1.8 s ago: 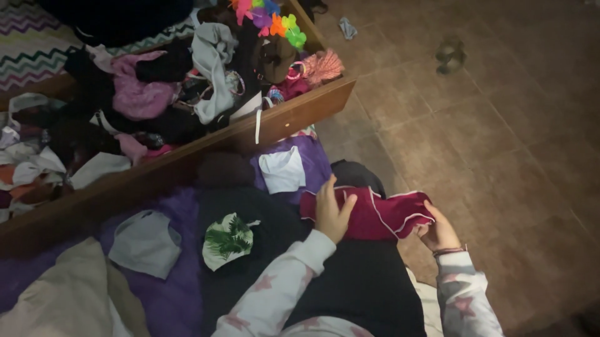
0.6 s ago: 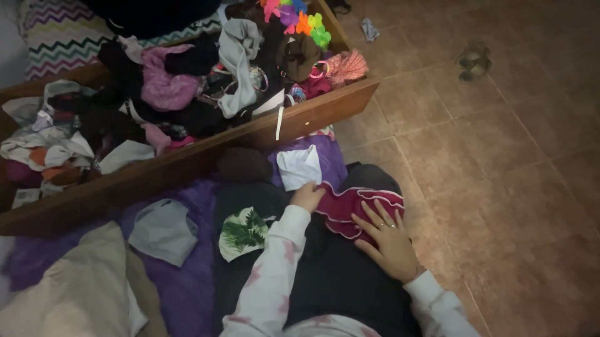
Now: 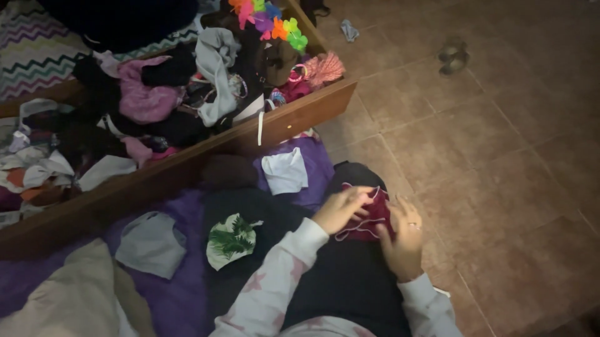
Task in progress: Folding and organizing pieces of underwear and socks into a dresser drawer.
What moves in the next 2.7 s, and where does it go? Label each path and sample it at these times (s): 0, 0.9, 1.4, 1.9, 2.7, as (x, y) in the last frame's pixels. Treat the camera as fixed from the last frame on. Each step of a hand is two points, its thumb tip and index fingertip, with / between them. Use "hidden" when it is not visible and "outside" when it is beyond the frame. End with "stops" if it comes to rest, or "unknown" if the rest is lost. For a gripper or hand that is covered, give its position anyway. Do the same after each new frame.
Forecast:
maroon underwear with white trim: (367, 213) (352, 226) (219, 206) (230, 222) (238, 198)
green leaf-print and black underwear bundle: (231, 241) (231, 241) (231, 241) (205, 250) (155, 267)
left hand: (360, 192)/(369, 190) (336, 225)/(327, 206) (203, 222)/(195, 209) (201, 235)/(213, 240) (152, 276)/(157, 256)
right hand: (380, 221)/(387, 203) (369, 219)/(360, 205) (242, 213)/(228, 199) (252, 236)/(237, 230) (250, 177)/(239, 174)

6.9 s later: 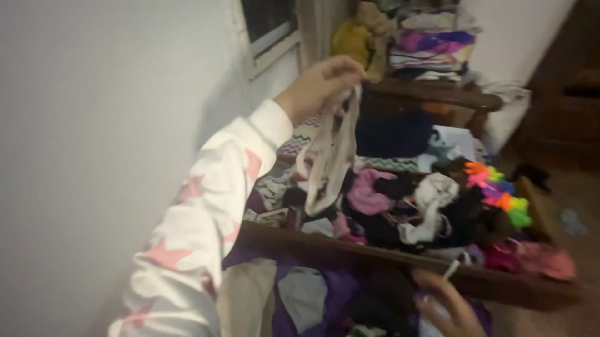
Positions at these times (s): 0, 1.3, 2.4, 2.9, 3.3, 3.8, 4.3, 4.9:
cream underwear: (331, 150) outside outside outside outside outside outside outside
left hand: (356, 74)/(359, 73) (517, 336)/outside outside outside outside outside outside outside
right hand: (423, 302)/(423, 277) outside outside outside outside outside outside outside

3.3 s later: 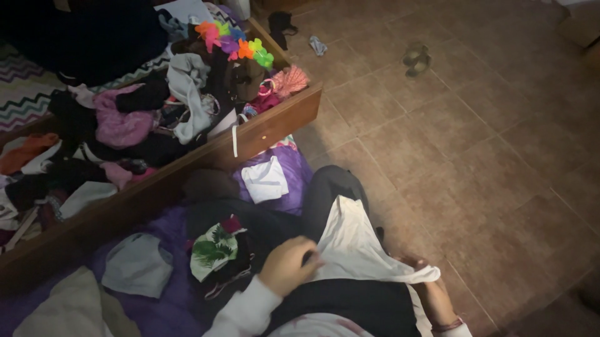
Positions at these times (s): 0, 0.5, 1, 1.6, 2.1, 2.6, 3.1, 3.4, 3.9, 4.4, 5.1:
cream underwear: (351, 247) (362, 241) (454, 259) (392, 270) (351, 227) (353, 224) (354, 227) (354, 230) (353, 229) (346, 235) (341, 245)
left hand: (323, 264)/(312, 259) (354, 207)/(352, 205) (360, 276)/(359, 257) (320, 253)/(320, 242) (341, 190)/(334, 190) (320, 251)/(310, 250) (290, 239)/(298, 248) (301, 252)/(296, 263) (304, 255)/(293, 258) (310, 267)/(298, 254) (308, 273)/(300, 269)
right hand: (424, 263)/(404, 258) (421, 269)/(406, 266) (531, 286)/(499, 284) (474, 305)/(449, 286) (421, 270)/(417, 263) (452, 256)/(431, 252) (432, 256)/(428, 255) (419, 269)/(416, 263) (427, 264)/(425, 266) (366, 207)/(368, 192) (374, 262)/(360, 240)

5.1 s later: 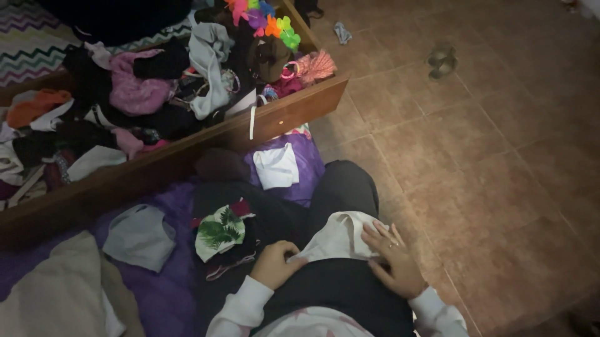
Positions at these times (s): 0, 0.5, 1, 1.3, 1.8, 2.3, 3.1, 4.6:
cream underwear: (343, 239) (359, 231) (372, 235) (373, 234) (368, 234) (378, 238) (368, 227) (264, 286)
left hand: (306, 262)/(298, 257) (349, 230)/(344, 228) (374, 243)/(382, 225) (371, 248)/(372, 234) (359, 257)/(364, 247) (371, 280)/(378, 249) (353, 233)/(343, 228) (232, 315)/(238, 302)
right hand: (374, 260)/(363, 236) (357, 276)/(356, 240) (387, 276)/(388, 256) (397, 251)/(407, 228) (391, 263)/(389, 252) (419, 264)/(422, 265) (357, 253)/(356, 241) (275, 279)/(266, 274)

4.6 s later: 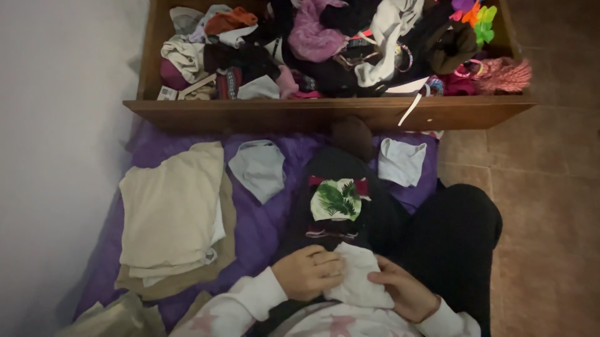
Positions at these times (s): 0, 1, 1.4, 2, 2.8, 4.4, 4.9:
green leaf-print and black underwear bundle: (336, 199) (340, 194) (340, 190) (321, 174) (328, 178) hidden hidden
cream underwear: (359, 276) (417, 240) (417, 243) (410, 232) (344, 211) hidden hidden
off-white underwear: (183, 58) (183, 58) (183, 58) (183, 58) (183, 58) (194, 17) outside
left hand: (326, 285)/(338, 278) (340, 234)/(344, 190) (335, 207)/(336, 184) (312, 178)/(305, 172) (326, 203)/(323, 179) (206, 28)/(194, 32) outside
right hand: (369, 274)/(355, 263) (438, 241)/(425, 227) (438, 243)/(426, 229) (429, 232)/(417, 218) (354, 196)/(358, 180) unknown

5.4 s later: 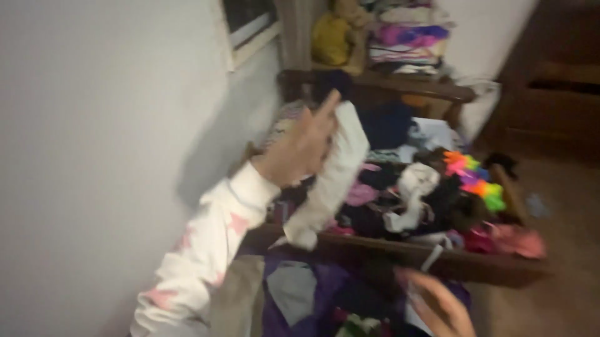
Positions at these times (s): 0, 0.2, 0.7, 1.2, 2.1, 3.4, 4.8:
off-white underwear: (330, 178) (428, 237) outside outside outside (423, 317) outside
left hand: (301, 121)/(332, 109) (398, 195)/(421, 166) (482, 283)/(520, 236) (505, 325)/(518, 322) outside (470, 323)/(485, 299) outside

